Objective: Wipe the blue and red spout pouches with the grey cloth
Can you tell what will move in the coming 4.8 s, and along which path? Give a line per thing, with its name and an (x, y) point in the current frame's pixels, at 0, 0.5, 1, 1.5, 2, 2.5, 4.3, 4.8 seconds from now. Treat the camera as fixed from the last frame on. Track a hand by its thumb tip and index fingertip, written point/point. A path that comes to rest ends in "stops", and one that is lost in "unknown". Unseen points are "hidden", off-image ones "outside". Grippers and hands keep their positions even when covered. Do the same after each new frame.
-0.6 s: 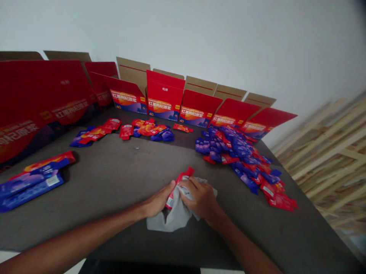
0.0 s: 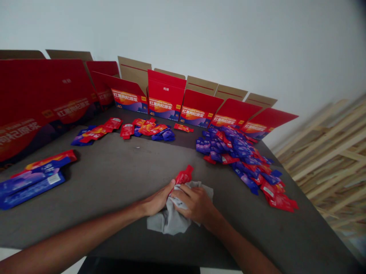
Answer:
grey cloth: (176, 215) (177, 215) (182, 207) (179, 219) (178, 219) (177, 218) (179, 218) (178, 212)
red spout pouch: (181, 181) (178, 185) (178, 184) (174, 174) (201, 143) (220, 137) hidden hidden
left hand: (177, 182)/(185, 196) (175, 178)/(189, 189) (174, 177)/(183, 188) (170, 168)/(179, 182) (202, 142)/(204, 144) (229, 139)/(228, 139) unknown
right hand: (173, 204)/(170, 194) (176, 200)/(173, 192) (191, 180)/(188, 176) (175, 208)/(172, 200) (172, 210)/(169, 199) (170, 211)/(168, 198) (173, 208)/(170, 198) (176, 196)/(173, 189)

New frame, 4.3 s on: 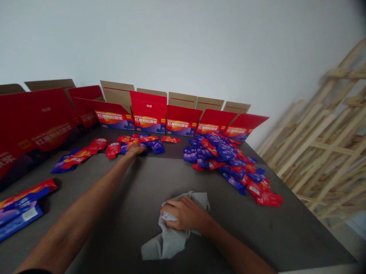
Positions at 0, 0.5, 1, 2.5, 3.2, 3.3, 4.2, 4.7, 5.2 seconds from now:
grey cloth: (172, 234) (170, 228) (173, 218) (174, 219) (172, 220) (174, 215) (175, 216) (173, 224) (172, 214)
blue spout pouch: hidden (152, 173) (168, 190) (169, 194) (170, 193) (170, 196) (170, 201) (170, 195) (162, 188)
right hand: (165, 224)/(162, 214) (167, 211)/(164, 204) (176, 193)/(174, 189) (176, 197)/(173, 192) (174, 198)/(172, 193) (179, 192)/(177, 188) (180, 190)/(178, 186) (174, 200)/(171, 195) (177, 194)/(177, 192)

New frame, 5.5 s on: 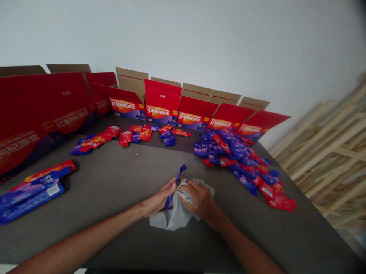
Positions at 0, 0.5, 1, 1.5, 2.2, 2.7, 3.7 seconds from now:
grey cloth: (178, 212) (185, 213) (184, 218) (180, 229) (179, 230) (183, 217) (178, 228)
blue spout pouch: (174, 187) (175, 197) (175, 196) (174, 190) (175, 192) (174, 200) (210, 143)
left hand: (177, 184)/(182, 185) (179, 190)/(186, 186) (175, 184)/(185, 186) (172, 183)/(183, 191) (174, 185)/(184, 196) (176, 187)/(186, 196) (209, 140)/(211, 141)
right hand: (180, 196)/(179, 191) (185, 189)/(183, 185) (182, 194)/(180, 188) (174, 212)/(172, 202) (174, 213)/(171, 203) (182, 193)/(180, 187) (170, 217)/(168, 206)

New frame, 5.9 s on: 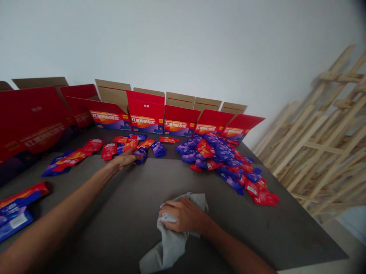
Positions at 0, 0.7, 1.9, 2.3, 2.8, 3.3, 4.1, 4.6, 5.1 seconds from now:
grey cloth: (171, 240) (169, 228) (174, 224) (174, 217) (174, 231) (174, 219) (171, 226) (174, 235) (174, 223)
blue spout pouch: (140, 155) (168, 191) (169, 193) (169, 200) (170, 192) (167, 196) (163, 207) (160, 200) (162, 205)
left hand: (144, 159)/(142, 156) (165, 195)/(171, 191) (160, 217)/(172, 188) (165, 218)/(176, 194) (163, 211)/(173, 189) (166, 204)/(172, 189) (163, 200)/(174, 203) (158, 192)/(168, 200) (160, 194)/(172, 205)
right hand: (163, 226)/(160, 216) (170, 200)/(169, 196) (173, 199)/(171, 195) (178, 192)/(175, 189) (169, 209)/(166, 204) (178, 191)/(177, 189) (172, 199)/(171, 196) (168, 212)/(166, 207) (176, 195)/(174, 192)

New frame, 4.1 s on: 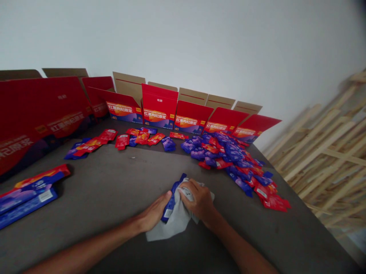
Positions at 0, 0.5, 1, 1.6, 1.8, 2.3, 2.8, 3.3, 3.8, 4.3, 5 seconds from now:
grey cloth: (178, 217) (181, 226) (182, 215) (182, 214) (182, 222) (181, 214) (177, 225) (179, 223) (176, 232) (178, 227) (180, 223)
blue spout pouch: (173, 198) (171, 191) (173, 196) (173, 196) (171, 193) (173, 199) (173, 198) (174, 197) (195, 142) hidden hidden
left hand: (172, 191)/(182, 196) (167, 184)/(176, 193) (170, 186)/(180, 198) (170, 186)/(175, 200) (168, 183)/(176, 196) (173, 191)/(183, 195) (173, 191)/(185, 196) (175, 188)/(183, 197) (201, 141)/(201, 146) unknown
right hand: (181, 192)/(179, 189) (176, 204)/(174, 199) (184, 189)/(183, 186) (185, 187)/(184, 184) (178, 199)/(177, 194) (186, 186)/(184, 184) (175, 202)/(173, 198) (177, 199)/(176, 194) (169, 218)/(166, 207) (169, 218)/(167, 206) (169, 217)/(168, 205)

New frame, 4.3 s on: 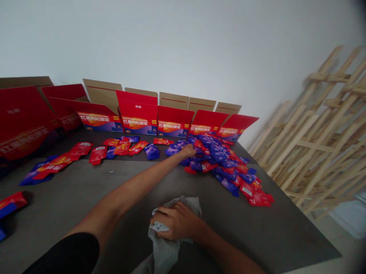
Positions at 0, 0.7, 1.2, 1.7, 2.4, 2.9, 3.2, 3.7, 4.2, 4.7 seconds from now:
grey cloth: (165, 244) (166, 239) (165, 241) (165, 236) (165, 241) (168, 232) (167, 235) (168, 234) (169, 224) (167, 239)
red spout pouch: (163, 142) (163, 142) (147, 137) (158, 194) (156, 200) (155, 205) (153, 203) (153, 205) (154, 207) (153, 204)
right hand: (154, 236)/(151, 222) (154, 234)/(153, 220) (156, 228)/(155, 216) (161, 211)/(159, 205) (159, 220)/(156, 213) (166, 208)/(164, 203) (164, 214)/(160, 208) (164, 214)/(160, 208) (171, 198)/(168, 195) (163, 218)/(159, 211)

